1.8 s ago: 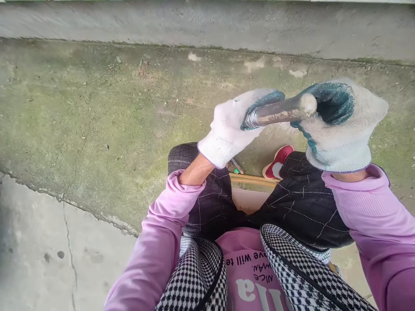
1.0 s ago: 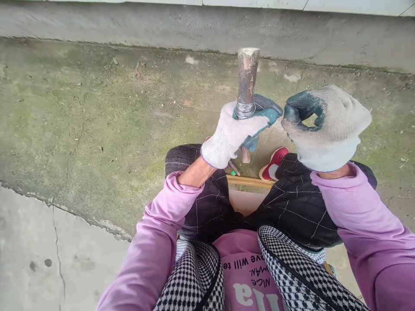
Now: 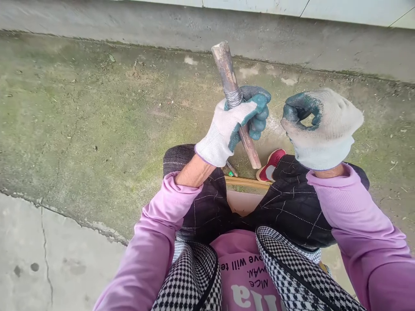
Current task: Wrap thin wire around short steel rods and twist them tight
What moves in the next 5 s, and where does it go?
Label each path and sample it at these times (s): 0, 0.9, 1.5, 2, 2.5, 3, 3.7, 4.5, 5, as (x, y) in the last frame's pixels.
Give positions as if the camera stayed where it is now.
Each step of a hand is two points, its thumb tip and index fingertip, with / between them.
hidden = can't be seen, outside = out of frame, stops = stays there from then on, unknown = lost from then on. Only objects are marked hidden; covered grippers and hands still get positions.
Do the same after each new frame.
wooden stick wound with wire: (236, 105) (261, 129) (247, 119) (254, 124) (241, 116) (246, 110) (244, 120) (258, 132) (244, 114)
left hand: (281, 82)/(262, 107) (265, 130)/(271, 118) (286, 122)/(255, 132) (258, 124)/(256, 120) (274, 116)/(258, 121) (265, 119)/(262, 117) (286, 122)/(252, 130) (259, 132)/(259, 127) (272, 123)/(260, 123)
right hand: (285, 115)/(283, 108) (268, 112)/(279, 115) (264, 135)/(275, 127) (259, 119)/(272, 120) (272, 127)/(270, 123) (270, 122)/(276, 122) (265, 133)/(275, 125) (260, 128)/(274, 130) (264, 125)/(276, 122)

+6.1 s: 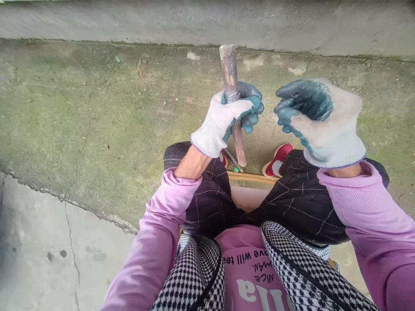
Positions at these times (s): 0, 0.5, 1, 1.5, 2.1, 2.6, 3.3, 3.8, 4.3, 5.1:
wooden stick wound with wire: (233, 104) (241, 114) (246, 102) (259, 114) (263, 129) (246, 130) (254, 108) (252, 108) (251, 110) (240, 113)
left hand: (260, 102)/(254, 98) (273, 110)/(254, 114) (266, 114)/(259, 108) (262, 121)/(264, 112) (264, 126)/(262, 117) (274, 112)/(254, 122) (275, 122)/(270, 110) (272, 121)/(264, 112) (265, 118)/(262, 117) (265, 110)/(256, 116)
right hand: (272, 112)/(268, 101) (269, 122)/(266, 118) (261, 122)/(272, 121) (268, 122)/(279, 120) (272, 120)/(280, 115) (268, 127)/(277, 121) (279, 118)/(287, 113) (281, 122)/(276, 118) (272, 122)/(270, 124) (289, 99)/(286, 105)

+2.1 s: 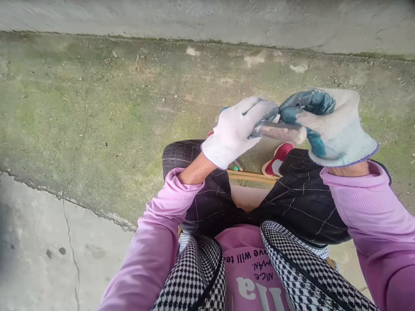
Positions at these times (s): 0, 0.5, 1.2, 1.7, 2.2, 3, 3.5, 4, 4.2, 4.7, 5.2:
wooden stick wound with wire: (265, 129) (248, 130) (256, 107) (254, 107) (253, 109) (241, 112) (245, 109) (246, 110) (245, 112) (234, 121) (243, 136)
left hand: (266, 125)/(265, 116) (277, 112)/(256, 122) (278, 121)/(273, 109) (274, 121)/(266, 111) (267, 117)/(265, 117) (268, 110)/(259, 115) (267, 112)/(261, 113) (276, 120)/(264, 112) (268, 120)/(260, 118) (260, 111)/(248, 115) (270, 131)/(253, 129)
right hand: (275, 119)/(283, 115) (271, 126)/(280, 121) (282, 118)/(290, 112) (284, 122)/(279, 117) (274, 121)/(272, 123) (292, 98)/(289, 104) (279, 97)/(281, 116) (279, 116)/(284, 131) (268, 135)/(283, 136) (285, 118)/(283, 119) (264, 133)/(260, 131)

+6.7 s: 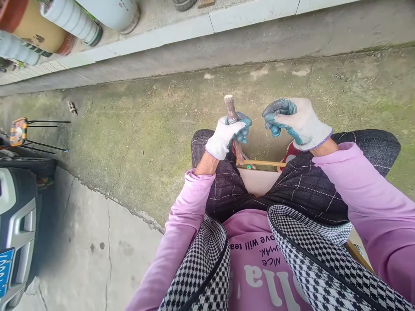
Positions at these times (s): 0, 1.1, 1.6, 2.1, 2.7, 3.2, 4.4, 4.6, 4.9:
wooden stick wound with wire: (234, 127) (232, 119) (254, 118) (262, 83) (255, 64) (254, 71) (254, 62) (252, 59) (250, 61)
left hand: (254, 121)/(244, 123) (244, 114)/(240, 107) (253, 126)/(259, 117) (255, 99)/(263, 93) unknown
right hand: (257, 118)/(266, 116) (269, 123)/(270, 124) (271, 115)/(266, 107) (277, 93)/(273, 92) (268, 79)/(267, 81) (267, 84)/(263, 79) (263, 79)/(263, 80) stops

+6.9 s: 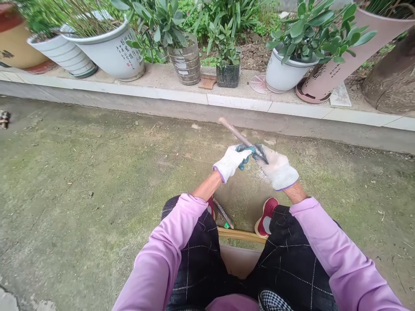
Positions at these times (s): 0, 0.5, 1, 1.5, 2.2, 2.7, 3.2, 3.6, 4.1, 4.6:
wooden stick wound with wire: (243, 140) (242, 139) (242, 140) (241, 140) (249, 142) (250, 155) (252, 151) (245, 139) (241, 134) (235, 141)
short thin rod wrapped in wire: (223, 213) (223, 213) (223, 213) (223, 213) (223, 213) (223, 213) (223, 213) (223, 213) (226, 199) (264, 218)
left hand: (260, 147)/(250, 154) (254, 135)/(249, 153) (252, 142)/(250, 151) (255, 140)/(249, 149) (248, 156)/(249, 159) (243, 164)/(245, 164) (245, 162)/(244, 157) (245, 153)/(246, 153) (239, 146)/(238, 135) (230, 154)/(230, 143)
right hand: (254, 158)/(253, 147) (257, 157)/(254, 147) (253, 160)/(252, 151) (251, 158)/(251, 151) (260, 155)/(258, 147) (262, 160)/(257, 152) (265, 154)/(267, 136) (235, 171)/(238, 164) (241, 162)/(242, 164) (253, 159)/(255, 164)

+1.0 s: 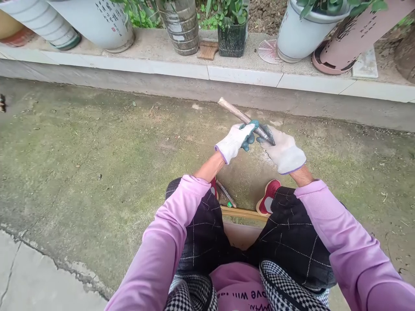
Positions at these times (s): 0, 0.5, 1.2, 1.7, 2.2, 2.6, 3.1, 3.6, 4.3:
wooden stick wound with wire: (246, 120) (246, 120) (253, 122) (254, 136) (257, 131) (250, 118) (245, 113) (239, 120) (222, 122)
short thin rod wrapped in wire: (226, 194) (226, 194) (226, 194) (226, 194) (226, 194) (226, 194) (233, 177) (266, 186) (265, 232)
left hand: (257, 122)/(254, 131) (261, 119)/(254, 130) (253, 137)/(254, 140) (246, 145)/(248, 145) (248, 143)/(248, 138) (250, 133)/(250, 133) (243, 127)/(242, 114) (232, 135)/(233, 123) (223, 135)/(225, 128)
right hand: (258, 141)/(256, 132) (256, 140)/(256, 131) (265, 136)/(263, 128) (266, 141)/(261, 134) (270, 135)/(273, 115) (238, 153)/(241, 146) (245, 143)/(246, 146) (258, 140)/(260, 145) (266, 149)/(268, 150)

